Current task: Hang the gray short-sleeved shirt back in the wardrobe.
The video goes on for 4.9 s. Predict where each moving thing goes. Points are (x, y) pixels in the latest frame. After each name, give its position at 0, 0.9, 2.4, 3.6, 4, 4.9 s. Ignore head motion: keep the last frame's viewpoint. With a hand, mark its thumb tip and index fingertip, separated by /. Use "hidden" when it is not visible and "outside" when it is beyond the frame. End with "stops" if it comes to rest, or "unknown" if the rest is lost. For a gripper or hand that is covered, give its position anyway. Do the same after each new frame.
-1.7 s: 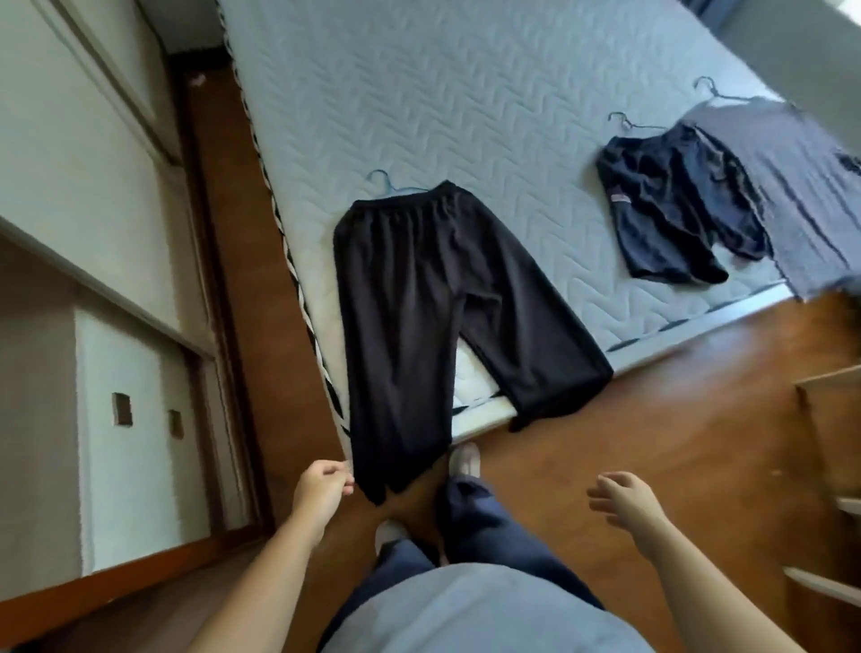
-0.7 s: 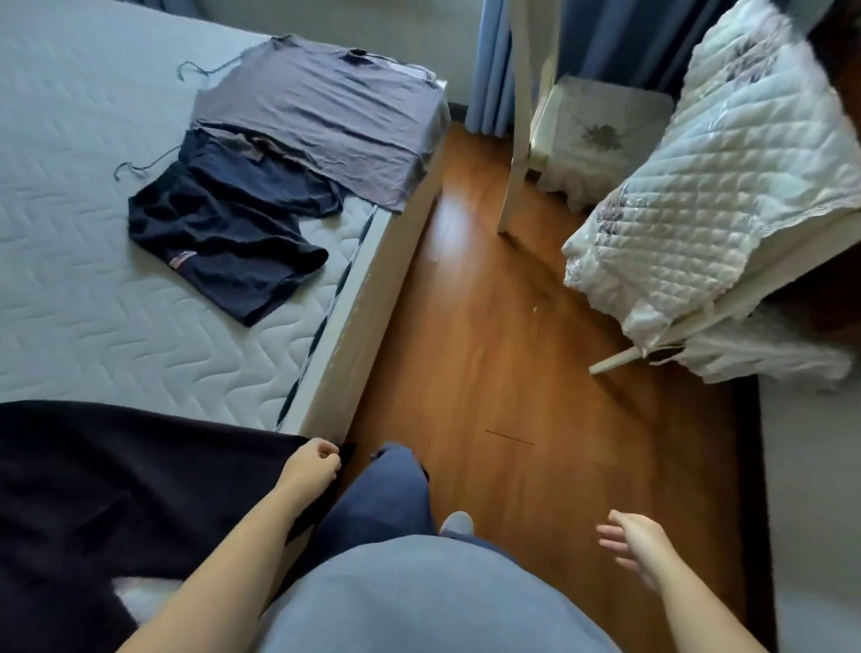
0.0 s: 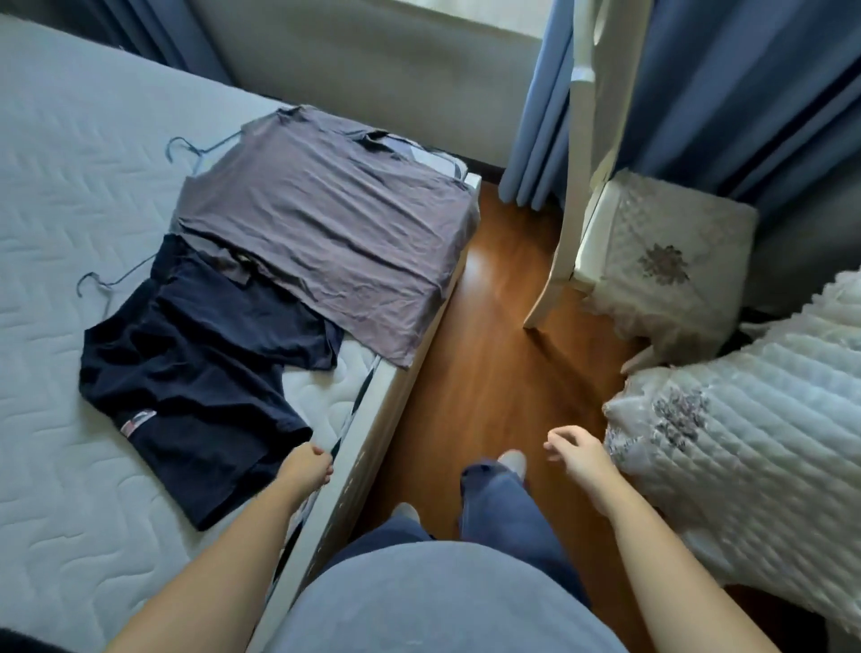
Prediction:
gray short-sleeved shirt on blue hanger: (343, 222) (343, 222) (315, 212) (348, 158) (367, 194) outside
left hand: (319, 462)/(326, 460) (327, 308)/(333, 308) (284, 234)/(218, 240) (221, 124)/(217, 133) (260, 192)/(262, 214) outside
right hand: (551, 441)/(545, 442) (453, 177)/(453, 177) (263, 124)/(266, 122) (332, 33)/(337, 19) (322, 81)/(334, 61) outside

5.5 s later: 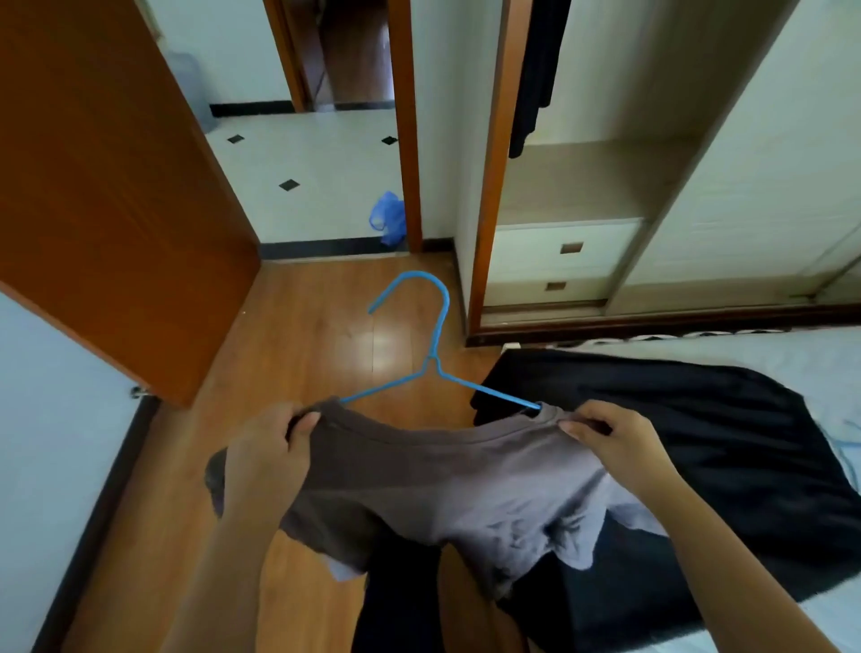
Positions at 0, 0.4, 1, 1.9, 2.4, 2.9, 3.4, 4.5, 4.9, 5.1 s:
gray short-sleeved shirt on blue hanger: (437, 491) (391, 250) (557, 105) outside outside outside outside outside outside hidden
left hand: (309, 407)/(308, 422) (328, 187)/(329, 193) (546, 35)/(534, 54) outside outside outside outside (572, 43)/(581, 42) (510, 219)/(517, 223) (496, 267)/(501, 275)
right hand: (563, 426)/(568, 435) (508, 223)/(508, 225) (701, 120)/(700, 129) outside outside outside outside (623, 145)/(629, 141) (533, 339)/(537, 350) (459, 411)/(460, 418)

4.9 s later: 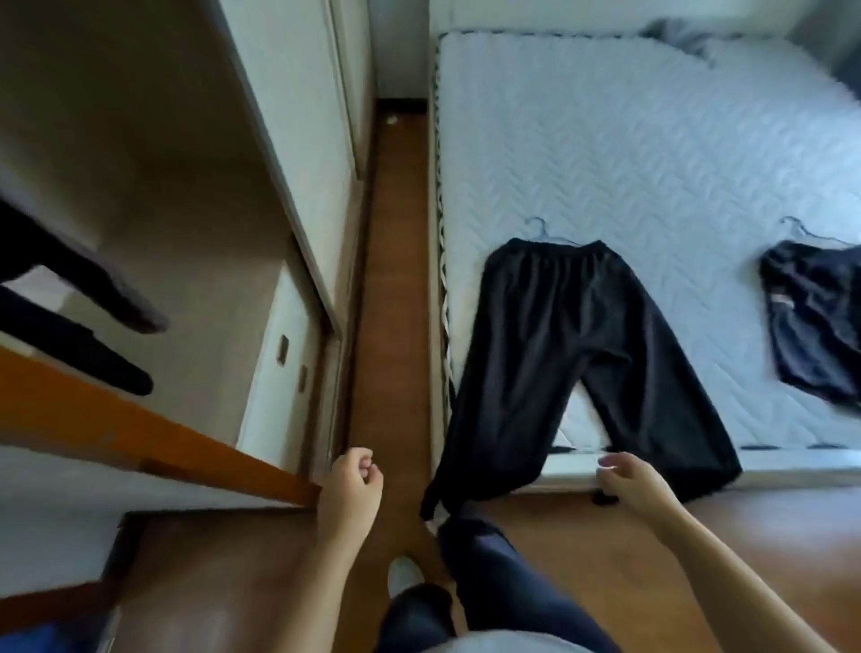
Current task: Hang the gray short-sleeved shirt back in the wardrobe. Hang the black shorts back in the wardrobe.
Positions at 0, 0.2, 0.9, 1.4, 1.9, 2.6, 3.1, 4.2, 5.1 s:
black shorts on purple hanger: (817, 316) (817, 316) (817, 316) (817, 316) (817, 316) (817, 316) outside outside outside
left hand: (372, 462)/(371, 448) (442, 498)/(442, 490) (798, 584)/(785, 579) (840, 463)/(860, 473) outside outside (816, 257)/(795, 248) outside/(841, 296) outside
right hand: (597, 475)/(598, 470) (711, 602)/(705, 599) outside outside outside outside outside outside outside

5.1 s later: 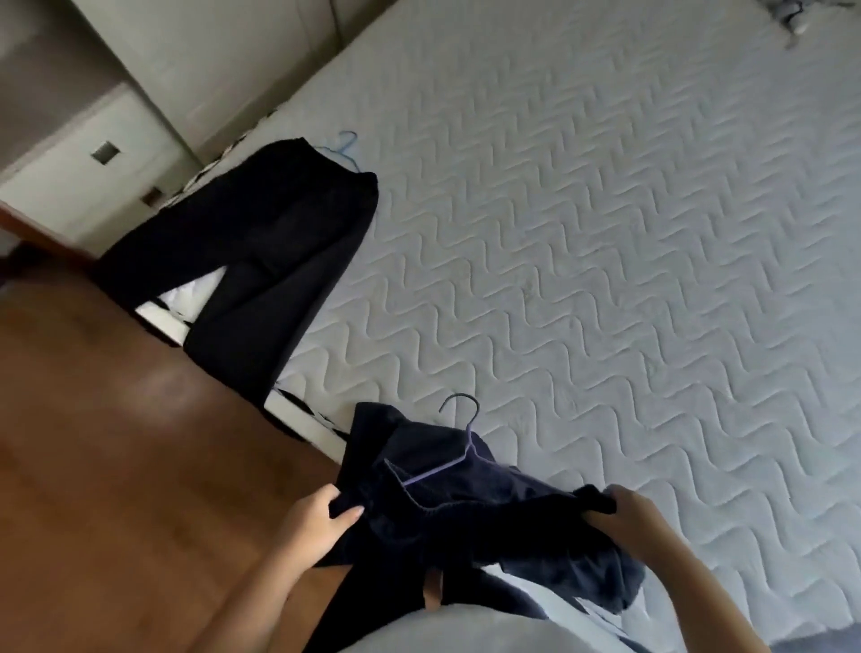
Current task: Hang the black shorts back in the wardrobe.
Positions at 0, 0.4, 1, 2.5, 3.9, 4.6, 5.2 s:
black shorts on purple hanger: (471, 518) (354, 500) outside outside outside outside outside
left hand: (360, 505)/(346, 502) (172, 542)/(164, 551) outside outside outside outside outside
right hand: (580, 512)/(598, 512) (399, 433)/(412, 426) outside outside outside outside outside

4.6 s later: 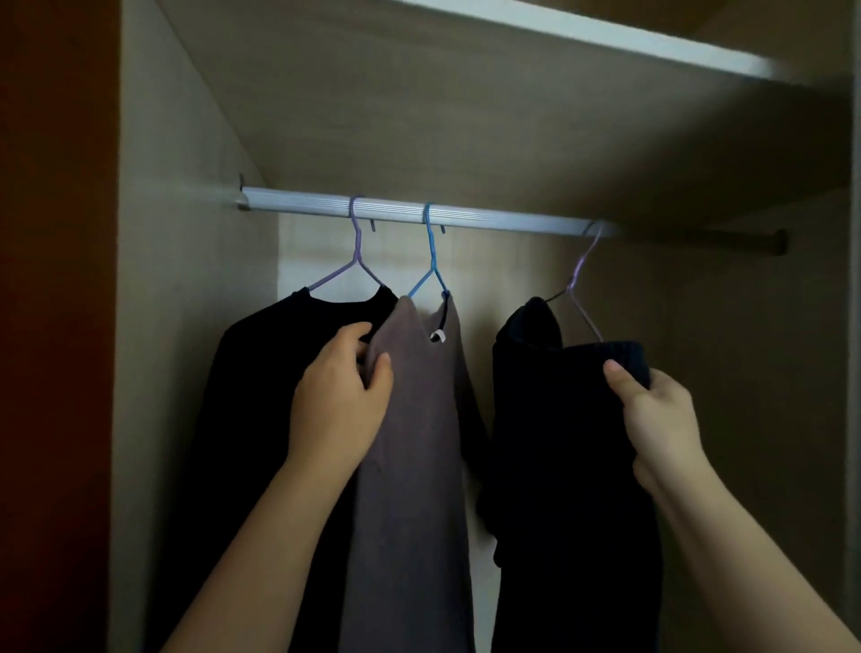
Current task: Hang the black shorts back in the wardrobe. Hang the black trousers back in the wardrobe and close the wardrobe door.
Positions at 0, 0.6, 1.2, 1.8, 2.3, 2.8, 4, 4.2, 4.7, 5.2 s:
gray short-sleeved shirt on blue hanger: (414, 471) (439, 448) (445, 464) (460, 469) outside stops
black shorts on purple hanger: (572, 478) (541, 436) (525, 453) (576, 499) outside stops
left hand: (384, 349)/(369, 318) (463, 348)/(456, 328) (472, 365)/(461, 329) (491, 507)/(454, 423) outside unknown
right hand: (605, 357)/(596, 363) (549, 294)/(547, 309) (553, 337)/(559, 341) (594, 539)/(614, 514) outside unknown

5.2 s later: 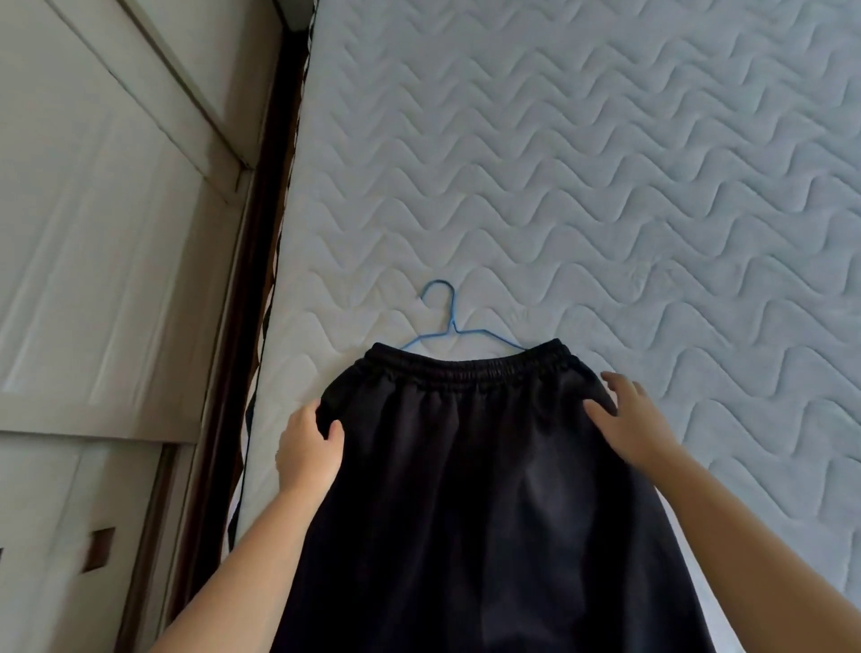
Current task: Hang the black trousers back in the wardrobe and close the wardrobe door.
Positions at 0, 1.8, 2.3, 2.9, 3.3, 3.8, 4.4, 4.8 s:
black trousers on blue hanger: (478, 512) outside outside hidden hidden hidden hidden hidden
left hand: (334, 418)/(316, 399) outside unknown
right hand: (585, 401)/(598, 373) outside unknown

